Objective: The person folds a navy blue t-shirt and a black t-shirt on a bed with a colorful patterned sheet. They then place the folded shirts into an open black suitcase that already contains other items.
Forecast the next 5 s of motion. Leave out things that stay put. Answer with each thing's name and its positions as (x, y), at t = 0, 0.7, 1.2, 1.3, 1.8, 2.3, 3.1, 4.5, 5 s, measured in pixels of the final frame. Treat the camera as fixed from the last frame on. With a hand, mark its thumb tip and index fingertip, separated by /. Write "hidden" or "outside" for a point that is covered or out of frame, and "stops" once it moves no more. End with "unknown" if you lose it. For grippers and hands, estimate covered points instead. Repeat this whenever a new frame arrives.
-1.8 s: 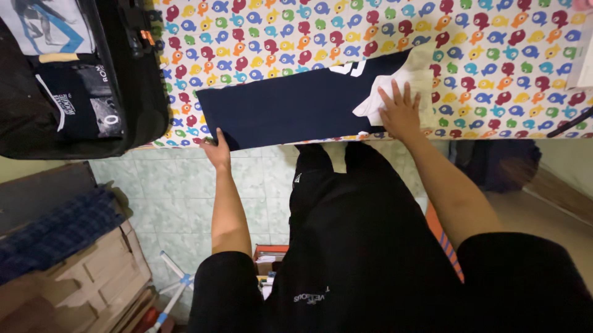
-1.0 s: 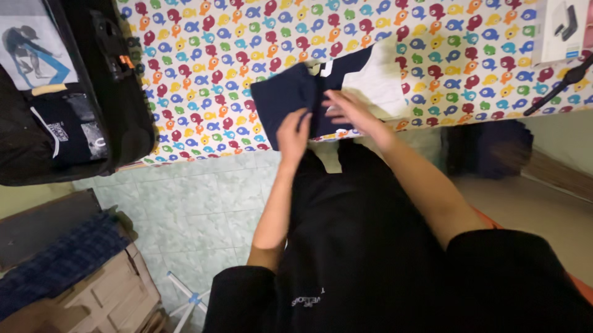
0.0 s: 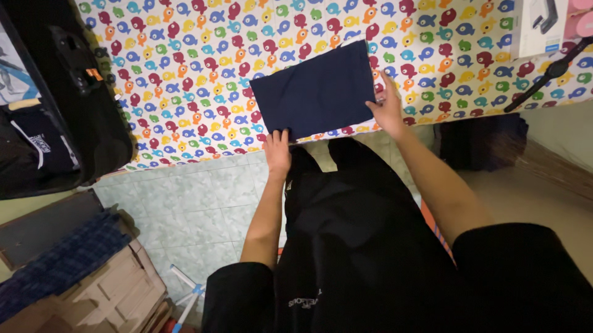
navy t-shirt with white 1986 print: (313, 93) (305, 92) (312, 119) (299, 130) (201, 141) (156, 122) (46, 84) outside outside
left hand: (284, 148)/(285, 130) (269, 118)/(264, 113) (288, 195)/(295, 179) (269, 214)/(279, 200) (154, 262)/(150, 254) (60, 261)/(36, 254) outside outside outside
right hand: (366, 105)/(382, 73) (331, 126)/(329, 119) (315, 109)/(289, 114) (301, 116)/(273, 121) (159, 132)/(133, 144) (64, 135)/(48, 153) outside outside outside

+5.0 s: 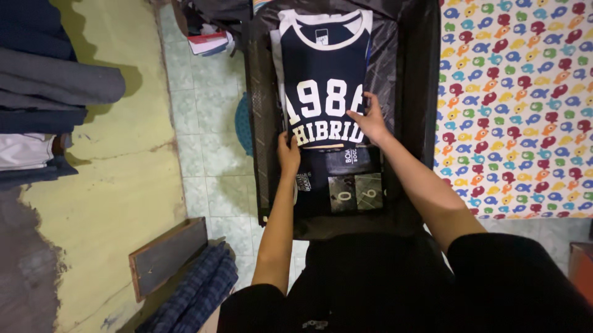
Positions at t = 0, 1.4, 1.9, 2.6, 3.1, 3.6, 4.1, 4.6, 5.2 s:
navy t-shirt with white 1986 print: (324, 83) (323, 33) stops
left hand: (294, 135)/(289, 131) (396, 262)/(394, 251) (474, 301)/(478, 292) (511, 291)/(514, 280) (579, 271)/(577, 261) outside outside outside outside
right hand: (349, 112)/(362, 95) (472, 232)/(458, 225) (520, 259)/(503, 249) outside/(562, 251) outside outside outside outside outside

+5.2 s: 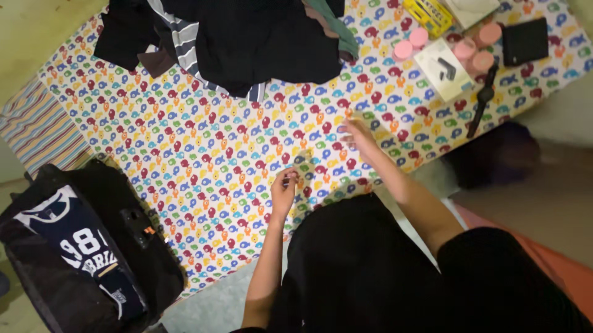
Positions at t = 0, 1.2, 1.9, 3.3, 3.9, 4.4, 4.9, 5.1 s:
black t-shirt with small white logo: (259, 35) (247, 73) (261, 160) (253, 208) (268, 213) (265, 226) (276, 222) (276, 221)
left hand: (294, 176)/(295, 169) (293, 155)/(289, 151) (230, 304)/(227, 287) (183, 311)/(171, 299) outside/(170, 321) (196, 318)/(191, 304) (173, 322)/(162, 311) (171, 324)/(162, 312)
right hand: (345, 120)/(342, 122) (310, 170)/(307, 166) (262, 208)/(262, 208) (263, 268)/(263, 267) (246, 290)/(249, 286) (227, 318)/(236, 309) (291, 288)/(285, 277) (306, 276)/(299, 270)

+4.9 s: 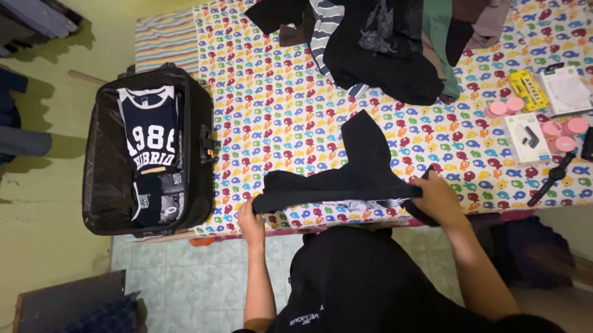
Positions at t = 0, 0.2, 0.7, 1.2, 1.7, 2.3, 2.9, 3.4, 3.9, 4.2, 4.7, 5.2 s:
black t-shirt with small white logo: (354, 180) (356, 178) (354, 179) (326, 89) (326, 121) (331, 189) (334, 201) (328, 225) (325, 233) stops
left hand: (255, 214)/(252, 197) (253, 216)/(251, 198) (252, 205)/(254, 192) (201, 115)/(202, 99) (213, 189)/(221, 178) (254, 265)/(258, 259) (265, 270)/(264, 269) (271, 304)/(277, 297) (270, 318)/(275, 313) (251, 308)/(253, 303) (241, 311)/(243, 311) (242, 305)/(244, 311)
right hand: (412, 200)/(413, 184) (430, 192)/(433, 177) (423, 186)/(417, 178) (435, 45)/(440, 28) (421, 158)/(417, 144) (408, 247)/(406, 242) (416, 274)/(420, 265) (430, 255)/(431, 256) (413, 272)/(416, 265) (402, 299)/(405, 297) (413, 297)/(410, 299) (424, 297)/(428, 290)

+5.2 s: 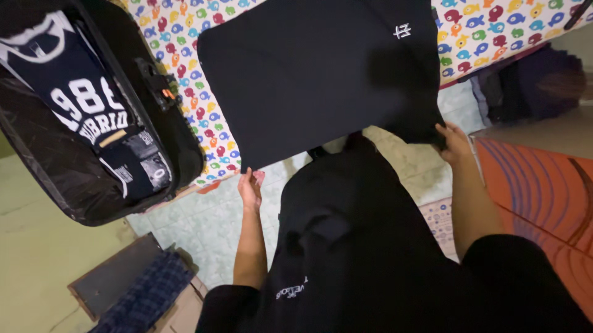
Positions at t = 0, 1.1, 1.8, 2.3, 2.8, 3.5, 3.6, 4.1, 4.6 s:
black t-shirt with small white logo: (322, 72) (329, 79) (332, 67) (321, 40) (310, 3) (327, 67) (324, 66) (323, 58) (323, 58)
left hand: (248, 167)/(250, 171) (224, 133)/(231, 135) (241, 126)/(251, 129) (209, 93)/(212, 95) (152, 72)/(159, 87) (247, 148)/(245, 150) (240, 145)/(232, 147) (229, 98)/(214, 100) (215, 98)/(210, 99)
right hand: (436, 121)/(441, 116) (443, 43)/(442, 44) (433, 79)/(445, 72) (451, 2)/(454, 2) unknown

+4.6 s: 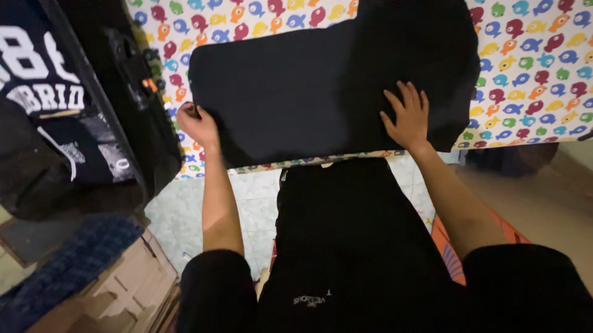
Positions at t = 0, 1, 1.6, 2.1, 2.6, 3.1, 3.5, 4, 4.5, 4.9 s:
black t-shirt with small white logo: (338, 93) (335, 101) (342, 127) (357, 136) (358, 120) (359, 113) (362, 126) stops
left hand: (199, 104)/(193, 104) (202, 89)/(206, 73) (224, 145)/(226, 142) (315, 160)/(312, 156) (382, 136)/(369, 130) (378, 139)/(373, 135) (374, 122)/(380, 119) (265, 148)/(257, 146) (233, 132)/(230, 129) (231, 135)/(222, 131)
right hand: (384, 112)/(388, 92) (426, 32)/(421, 19) (437, 136)/(432, 127) (441, 153)/(447, 146) (442, 122)/(453, 123) (445, 130)/(453, 133) (465, 118)/(468, 114) (404, 150)/(411, 127) (404, 152)/(404, 123) (402, 151)/(400, 122)

